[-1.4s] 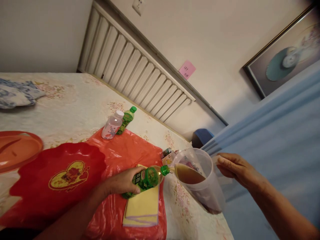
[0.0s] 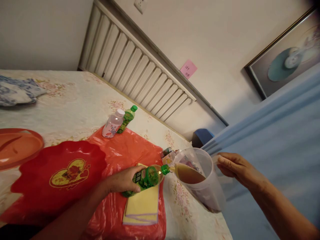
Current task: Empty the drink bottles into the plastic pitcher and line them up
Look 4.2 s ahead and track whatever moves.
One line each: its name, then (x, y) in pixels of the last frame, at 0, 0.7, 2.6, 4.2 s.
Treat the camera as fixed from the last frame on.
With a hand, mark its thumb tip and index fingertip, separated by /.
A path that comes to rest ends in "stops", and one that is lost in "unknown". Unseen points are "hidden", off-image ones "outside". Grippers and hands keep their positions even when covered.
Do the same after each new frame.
green tea bottle: (145, 179) (145, 179) (146, 203) (148, 202)
clear plastic pitcher: (199, 179) (198, 179) (165, 155) (135, 155)
left hand: (137, 192)/(150, 173) (137, 191)/(150, 172) (133, 225)/(149, 196) (137, 223)/(150, 195)
right hand: (217, 157)/(227, 169) (216, 158)/(226, 169) (189, 148)/(188, 155) (156, 182)/(157, 179)

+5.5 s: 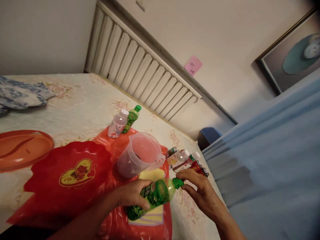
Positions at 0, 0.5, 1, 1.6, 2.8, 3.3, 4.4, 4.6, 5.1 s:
green tea bottle: (154, 196) (153, 196) (154, 197) (154, 196) (193, 198) (202, 188) (191, 174) (190, 171) (188, 167)
green bottle cap: (179, 182) (179, 180) (180, 181) (180, 180) (221, 193) (221, 182) (203, 166) (202, 163) (199, 159)
left hand: (146, 210)/(156, 194) (148, 210)/(157, 193) (147, 211)/(157, 195) (148, 211)/(156, 194) (140, 198)/(138, 195) (131, 195)/(127, 198) (129, 194)/(124, 198) stops
right hand: (181, 185)/(176, 180) (179, 183)/(176, 180) (180, 187)/(176, 181) (179, 183)/(180, 183) (199, 205)/(197, 197) (209, 194)/(206, 185) (188, 179)/(190, 178) (188, 178)/(191, 174) (188, 176)/(191, 171)

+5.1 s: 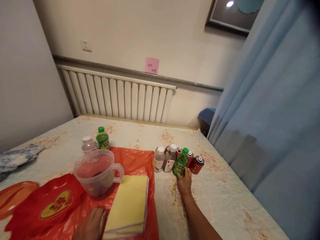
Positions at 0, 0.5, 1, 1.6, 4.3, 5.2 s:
clear bottle with white, pink and blue label: (90, 147) (90, 147) (90, 147) (90, 147) (44, 207) outside
white bottle cap: (87, 139) (87, 139) (87, 139) (87, 139) (35, 172) (127, 193)
left hand: (105, 213)/(106, 217) (105, 213)/(106, 216) (106, 212)/(106, 217) (102, 216)/(103, 221) (59, 201)/(46, 190) outside/(118, 205)
right hand: (179, 173)/(183, 166) (179, 172)/(182, 166) (181, 173)/(185, 167) (182, 191)/(182, 187) (178, 195)/(178, 192) outside/(126, 220)

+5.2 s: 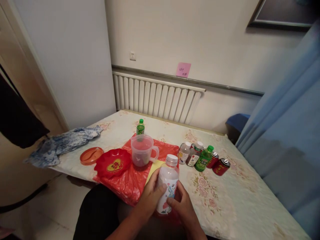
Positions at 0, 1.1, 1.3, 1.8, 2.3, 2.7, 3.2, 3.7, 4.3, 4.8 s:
clear bottle with white, pink and blue label: (167, 186) (164, 189) (164, 189) (163, 190) (162, 190) (157, 193) (156, 207) (155, 208) (140, 199) (136, 197)
white bottle cap: (172, 159) (169, 162) (168, 162) (168, 163) (167, 165) (160, 170) (169, 195) (172, 182) (162, 173) (162, 175)
left hand: (165, 184)/(162, 168) (163, 184)/(163, 172) (163, 184)/(163, 173) (162, 185)/(161, 174) (161, 185)/(161, 176) (161, 204)/(159, 183) (155, 219)/(159, 201) (153, 225)/(156, 205) (139, 217)/(144, 193) (134, 217)/(141, 192)
right hand: (167, 199)/(167, 179) (164, 203)/(165, 183) (164, 203)/(164, 182) (163, 205)/(164, 183) (163, 204)/(163, 185) (161, 206)/(162, 179) (164, 196)/(161, 188) (173, 180)/(169, 179) (161, 167)/(163, 170) (153, 146)/(152, 155)

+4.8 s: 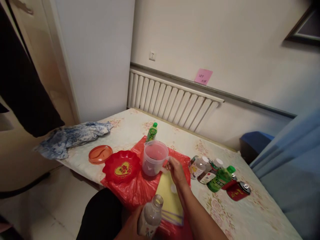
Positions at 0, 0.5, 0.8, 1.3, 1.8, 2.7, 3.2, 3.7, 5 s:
clear plastic pitcher: (154, 159) (171, 163) (186, 167) (226, 220) (233, 236) (235, 237) (232, 235) (233, 234) (227, 232)
clear bottle with white, pink and blue label: (150, 217) (147, 217) (151, 218) (163, 221) (169, 225) (170, 227) (169, 227) (169, 228) (166, 229)
left hand: outside/(153, 208) outside/(150, 207) outside/(152, 206) outside/(161, 208) outside/(166, 212) outside/(167, 214) outside/(167, 214) outside/(166, 215) outside/(164, 216)

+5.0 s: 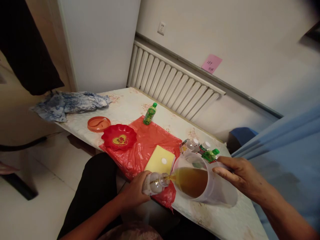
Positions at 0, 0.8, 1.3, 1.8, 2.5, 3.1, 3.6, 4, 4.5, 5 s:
clear plastic pitcher: (202, 180) (168, 139) (151, 135) stops
clear bottle with white, pink and blue label: (154, 183) (145, 180) (141, 178) (145, 179) (155, 183) (159, 189) (159, 191) (159, 191) (160, 189) (161, 188)
white bottle cap: (164, 161) (164, 161) (164, 161) (164, 160) (173, 168) (181, 175) (178, 179) (178, 179) (177, 176) (177, 175)
left hand: (146, 197)/(154, 175) (141, 193)/(148, 172) (139, 191)/(145, 170) (141, 195)/(148, 172) (150, 198)/(157, 175) (154, 204)/(162, 180) (156, 206)/(163, 182) (156, 206)/(162, 183) (157, 204)/(163, 181) (158, 203)/(164, 178)
right hand: (212, 167)/(221, 176) (188, 132)/(189, 141) (168, 135)/(165, 141) (166, 159)/(168, 152) (174, 174)/(168, 163) (181, 183)/(178, 171) (178, 186)/(173, 174) (177, 186)/(172, 175) (174, 181)/(174, 173) (176, 181)/(174, 167)

